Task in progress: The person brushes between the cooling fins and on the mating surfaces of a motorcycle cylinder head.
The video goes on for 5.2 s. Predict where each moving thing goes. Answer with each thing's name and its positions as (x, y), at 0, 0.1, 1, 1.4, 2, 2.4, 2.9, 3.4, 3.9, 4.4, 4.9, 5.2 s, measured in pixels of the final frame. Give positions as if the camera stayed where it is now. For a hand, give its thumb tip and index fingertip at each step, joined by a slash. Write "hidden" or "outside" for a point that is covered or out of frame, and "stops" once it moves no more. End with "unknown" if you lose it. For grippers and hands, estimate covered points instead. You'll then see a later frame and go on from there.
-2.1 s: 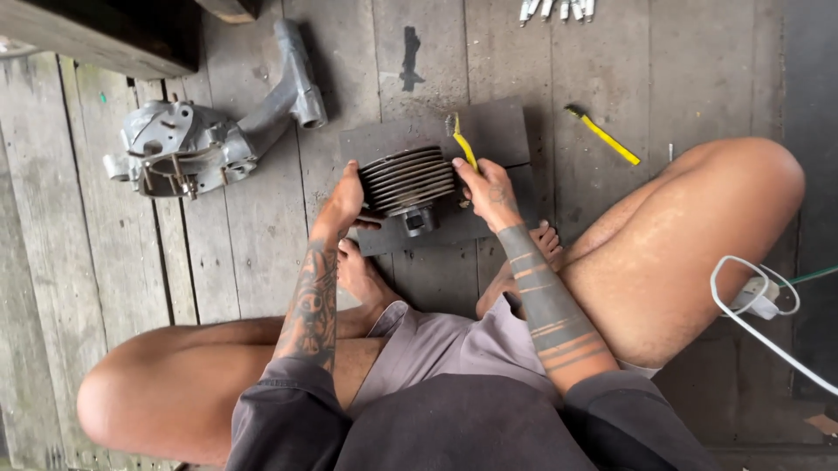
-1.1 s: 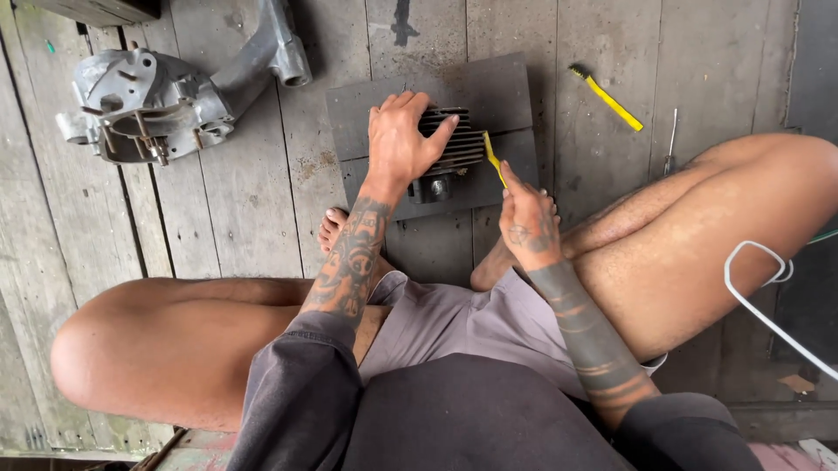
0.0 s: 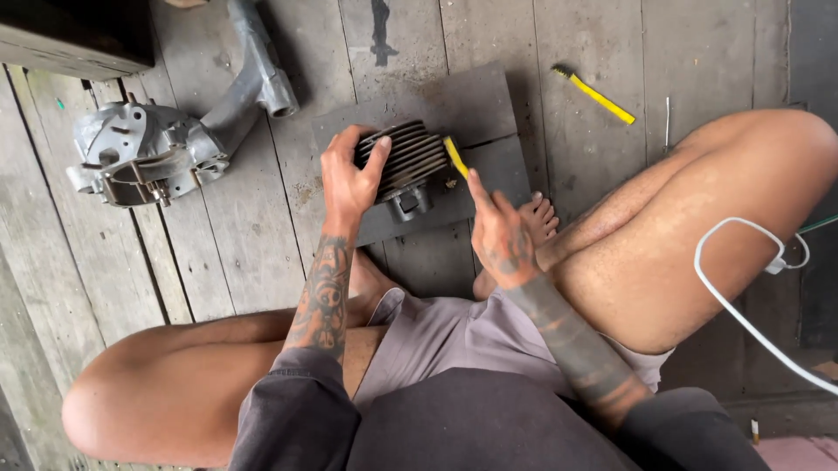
dark finned motorcycle cylinder: (406, 164) (405, 156) (409, 153) (415, 152) (418, 157) (415, 156) (417, 155) (415, 154) (420, 152) (415, 157) (407, 160) (406, 153)
yellow-handled wire brush: (469, 178) (459, 146) (480, 154) (516, 125) (502, 111) (503, 111) (494, 113) (477, 127) (521, 93) (509, 102) (482, 105) (488, 80)
left hand: (387, 142)/(379, 138) (380, 138)/(377, 137) (386, 128)/(377, 126) (401, 119)/(390, 119) (402, 126)/(395, 125) (395, 124)/(392, 125) (395, 124)/(393, 124) (398, 129)/(389, 123) (400, 126)/(391, 120) (386, 125)/(392, 129) (349, 135)/(351, 137) (394, 177)/(358, 149)
right hand: (482, 206)/(475, 167) (474, 185)/(464, 147) (487, 169)/(476, 143) (517, 133)/(511, 124) (476, 118)/(489, 122) (478, 120)/(488, 121) (467, 123)/(477, 123) (455, 140)/(463, 138) (499, 104)/(510, 102) (486, 114)/(497, 110) (452, 112)/(461, 113) (457, 89)/(467, 86)

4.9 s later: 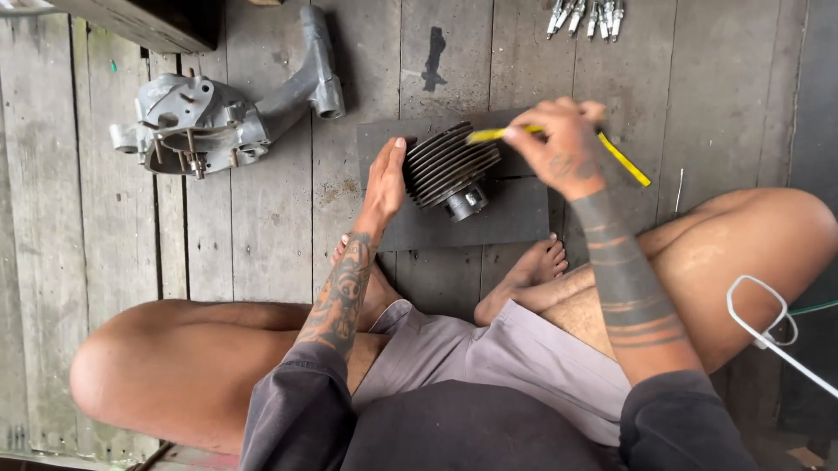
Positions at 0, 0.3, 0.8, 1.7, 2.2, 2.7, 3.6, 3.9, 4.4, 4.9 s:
dark finned motorcycle cylinder: (449, 167) (449, 160) (446, 167) (446, 172) (452, 162) (452, 163) (459, 152) (458, 151) stops
yellow-handled wire brush: (532, 130) (541, 109) (493, 118) (491, 136) (487, 175) (551, 162) (519, 164) (508, 168) (596, 136) (547, 146)
left hand: (404, 132)/(398, 137) (436, 179)/(401, 150) (436, 177)/(407, 159) (445, 208)/(405, 156) (446, 209)/(409, 167) (443, 212)/(407, 176) (451, 203)/(415, 161) (450, 202)/(413, 162) (448, 203)/(411, 161) (444, 201)/(408, 155)
right hand: (504, 130)/(510, 133) (510, 112)/(519, 111) (463, 124)/(468, 125) (457, 135)/(467, 139) (451, 172)/(460, 178) (522, 159)/(527, 162) (483, 171)/(498, 175) (476, 173)/(489, 180) (558, 130)/(567, 137) (520, 147)/(528, 148)

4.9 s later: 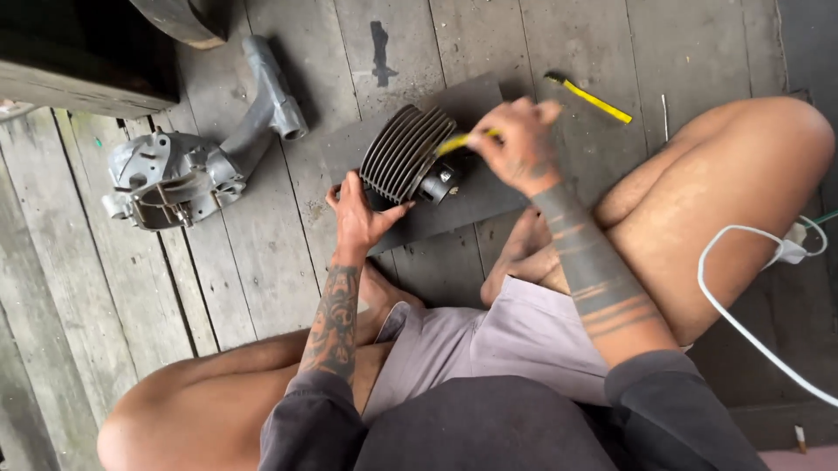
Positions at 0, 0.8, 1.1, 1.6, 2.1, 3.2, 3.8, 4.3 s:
yellow-handled wire brush: (495, 131) (500, 128) (495, 131) (485, 123) (496, 89) (499, 128) (487, 154) (497, 155)
left hand: (414, 207)/(368, 172) (414, 207)/(368, 176) (413, 206)/(368, 175) (411, 206)/(368, 180) (410, 209)/(368, 182) (430, 185)/(376, 132) (426, 188)/(378, 134) (425, 195)/(382, 137)
right hand: (469, 139)/(476, 137) (474, 133)/(479, 131) (467, 134)/(475, 135) (459, 130)/(470, 132) (474, 106)/(480, 101) (478, 122)/(483, 121) (474, 142)/(476, 147) (478, 142)/(482, 150)

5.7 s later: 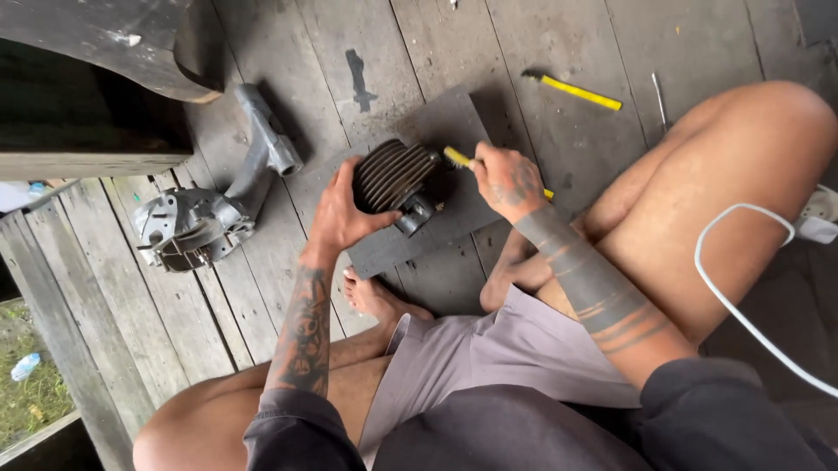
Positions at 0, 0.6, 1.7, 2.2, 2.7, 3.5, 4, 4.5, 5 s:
dark finned motorcycle cylinder: (397, 181) (379, 185) (378, 205) stops
yellow-handled wire brush: (495, 174) (502, 148) (471, 164) (491, 159) (458, 144) (452, 192) (444, 174) (460, 217) (458, 201)
left hand: (403, 216)/(364, 155) (395, 227)/(379, 186) (386, 235)/(402, 230) (400, 244)/(402, 229) (408, 249)/(338, 200) (411, 249)/(353, 199) (407, 249)/(352, 198) (406, 253)/(351, 206) (410, 249)/(356, 206)
right hand: (479, 165)/(484, 171) (486, 142)/(492, 141) (449, 154)/(454, 163) (468, 163)/(472, 158) (430, 143)/(440, 144) (433, 178)/(441, 188) (421, 161)/(422, 172) (446, 207)/(453, 212) (435, 191)/(443, 198)

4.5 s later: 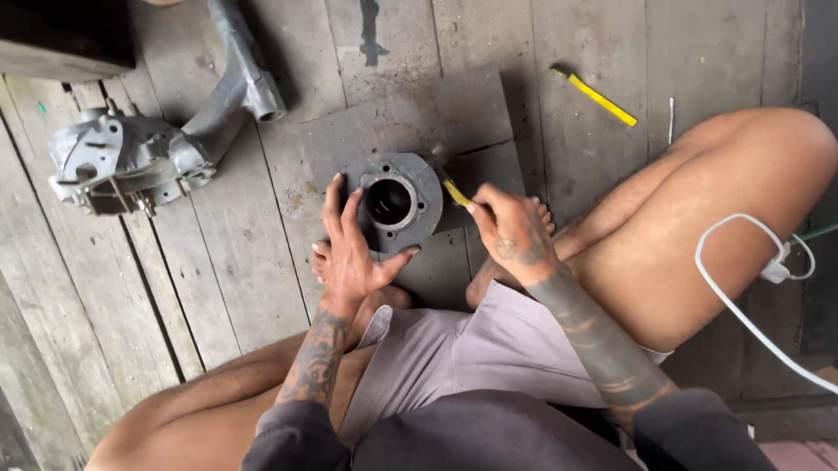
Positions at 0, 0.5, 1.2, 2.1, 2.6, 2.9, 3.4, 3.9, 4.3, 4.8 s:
dark finned motorcycle cylinder: (397, 200) (398, 199) (397, 193) (416, 200) (416, 200) (416, 200) (409, 192) (410, 192) (408, 186) (406, 186)
yellow-handled wire brush: (490, 222) (491, 204) (486, 225) (481, 200) (466, 162) (487, 171) (489, 187) (504, 215) (535, 159) (510, 168)
left hand: (420, 252)/(363, 191) (424, 248)/(369, 192) (431, 239)/(366, 188) (399, 278)/(349, 217) unknown
right hand: (475, 208)/(481, 215) (466, 189)/(473, 198) (470, 198)/(476, 208) (456, 176)/(462, 189) (453, 146)/(460, 158) (467, 154)/(473, 161) (468, 181)/(473, 187) (473, 192)/(477, 198) (516, 153)/(517, 146) (506, 197)/(503, 160)

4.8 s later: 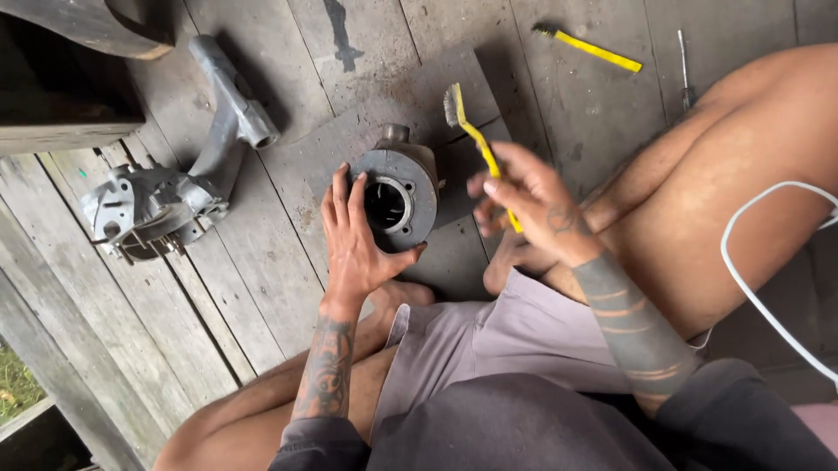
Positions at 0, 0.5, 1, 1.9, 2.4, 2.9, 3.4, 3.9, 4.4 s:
yellow-handled wire brush: (491, 160) (479, 207) (451, 184) (462, 177) (473, 209) (451, 181) (467, 200) (459, 179) (465, 193)
right hand: (492, 190)/(484, 153) (481, 219)/(458, 186) (474, 211)/(443, 172) (469, 204)/(453, 163) (480, 223)/(457, 186) (466, 207)/(443, 168) (472, 211)/(451, 174) (465, 201)/(445, 163) (469, 202)/(445, 167)

